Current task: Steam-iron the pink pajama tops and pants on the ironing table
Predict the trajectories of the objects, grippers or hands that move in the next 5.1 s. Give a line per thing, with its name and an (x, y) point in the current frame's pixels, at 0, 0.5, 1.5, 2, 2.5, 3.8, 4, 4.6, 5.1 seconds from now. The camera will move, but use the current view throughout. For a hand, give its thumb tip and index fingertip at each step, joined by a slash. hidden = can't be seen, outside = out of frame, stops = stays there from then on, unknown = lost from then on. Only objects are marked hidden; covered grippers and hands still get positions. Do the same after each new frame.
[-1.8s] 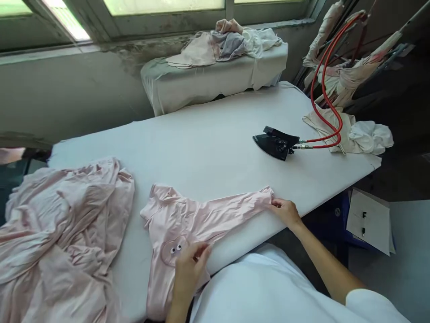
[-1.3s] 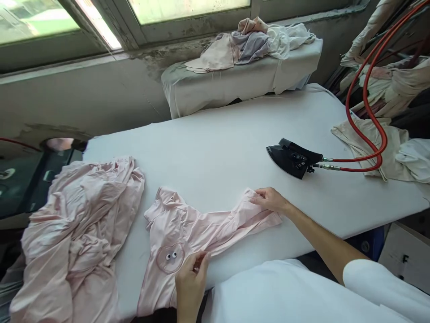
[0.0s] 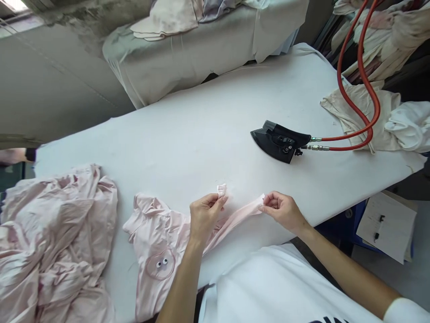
pink pajama top with cartoon-face pocket: (168, 242) (167, 254) (161, 288) (125, 303) (169, 253) (177, 260) (177, 254) (246, 251) (168, 162)
black steam iron with red hoses: (278, 143) (278, 143) (278, 143) (278, 143) (278, 143) (257, 199) (265, 199) (285, 164) (285, 164)
left hand: (226, 199)/(226, 203) (228, 212)/(228, 213) (133, 317)/(136, 305) unknown
right hand: (261, 208)/(267, 208) (266, 215)/(268, 213) (265, 219)/(265, 230) (217, 200)/(211, 205) (260, 208)/(248, 200) (240, 197)/(255, 200) (262, 195)/(276, 197) unknown

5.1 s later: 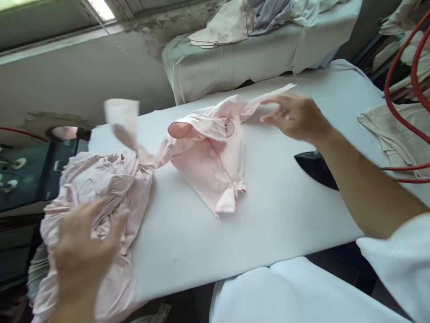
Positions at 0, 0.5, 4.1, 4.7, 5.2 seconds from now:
pink pajama top with cartoon-face pocket: (212, 148) (214, 165) (210, 194) (221, 192) (218, 187)
left hand: (136, 215)/(122, 203) (191, 218)/(191, 217) (91, 304)/(100, 307) (233, 253)/(238, 250) (243, 269)/(245, 248)
right hand: (267, 121)/(265, 111) (260, 191)/(265, 197) (331, 184)/(333, 192) (255, 241)/(251, 243) (280, 217)/(289, 218)

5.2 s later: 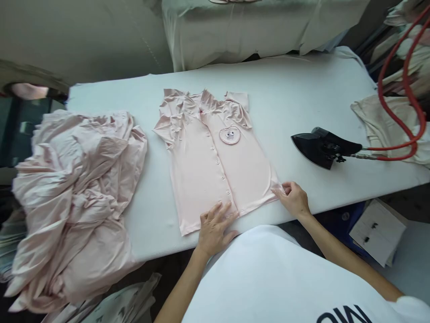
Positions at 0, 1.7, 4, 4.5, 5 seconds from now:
pink pajama top with cartoon-face pocket: (216, 160) (221, 169) (235, 217) (237, 208) (237, 207)
black steam iron with red hoses: (322, 147) (229, 156) (321, 133) stops
left hand: (237, 232)/(240, 214) (179, 232)/(177, 238) (199, 290)/(198, 307) (178, 190)/(173, 190) (193, 182)/(187, 179)
right hand: (274, 188)/(281, 190) (200, 165)/(223, 161) unknown

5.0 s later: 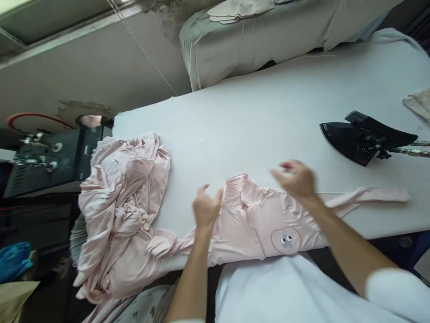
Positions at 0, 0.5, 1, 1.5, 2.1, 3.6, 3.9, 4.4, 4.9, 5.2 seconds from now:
pink pajama top with cartoon-face pocket: (255, 226) (244, 224) (245, 219) (247, 219) (245, 224) (258, 225) (265, 214) (259, 208) (259, 217) (259, 217)
left hand: (210, 197)/(205, 194) (216, 202)/(217, 203) (222, 196)/(219, 189) (220, 195)/(230, 195) (211, 210)/(207, 206) (255, 197)/(249, 193) (272, 180)/(270, 179) (261, 171)/(262, 178) (260, 170)/(274, 186) (252, 167)/(265, 180)
right hand: (257, 171)/(264, 169) (269, 193)/(267, 194) (262, 186)/(261, 181) (265, 184)/(256, 187) (253, 188)/(249, 178) (317, 187)/(323, 187) (291, 181)/(295, 186) (270, 180)/(282, 187) (282, 183)/(286, 190) (269, 179)/(282, 185)

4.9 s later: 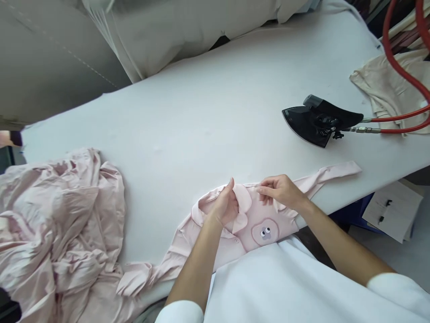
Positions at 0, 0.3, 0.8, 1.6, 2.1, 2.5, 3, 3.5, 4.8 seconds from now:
pink pajama top with cartoon-face pocket: (236, 231) (236, 230) (232, 236) (237, 227) (219, 243) (222, 236) (201, 250) (205, 256) (228, 237)
black steam iron with red hoses: (317, 121) (317, 121) (317, 121) hidden hidden (233, 189) (221, 228) (224, 236) (231, 189)
left hand: (230, 178)/(249, 189) (222, 176)/(239, 184) (230, 200)/(237, 195) (222, 186)/(210, 187) (225, 181)/(212, 182) (198, 199)/(199, 203) (197, 204)/(198, 205) (200, 198)/(196, 197) (219, 237)/(222, 236)
right hand: (255, 188)/(260, 192) (244, 182)/(257, 186) (243, 218)/(246, 226) unknown

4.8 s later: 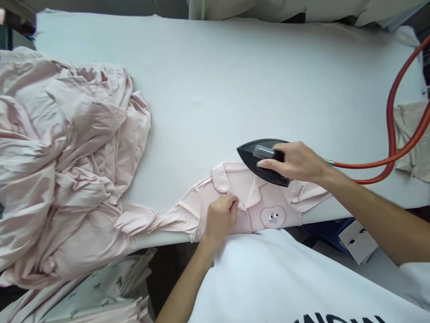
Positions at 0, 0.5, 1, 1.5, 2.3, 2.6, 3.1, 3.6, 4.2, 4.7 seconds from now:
pink pajama top with cartoon-face pocket: (245, 205) (241, 199) (245, 211) (243, 202) (242, 204) (238, 213) (236, 214) (238, 204) stops
black steam iron with red hoses: (266, 161) (294, 210) (272, 204) (274, 180) (229, 157) (243, 150) (243, 150) (242, 146) (239, 163) (271, 194)
left hand: (235, 203)/(238, 203) (246, 210)/(247, 214) (240, 198)/(243, 193) (251, 158)/(244, 153) (200, 187)/(192, 186) (202, 190)/(204, 192) (205, 185)/(202, 190) (201, 183)/(194, 190) (222, 190)/(216, 192) (228, 202)/(223, 210)
right hand: (254, 159)/(273, 163) (296, 223)/(313, 218) (264, 216)/(277, 212) (265, 196)/(278, 192) (216, 161)/(235, 157) (229, 180)/(236, 177) (217, 187)/(222, 187) (236, 138)/(240, 132) (225, 165)/(241, 162) (265, 204)/(279, 200)

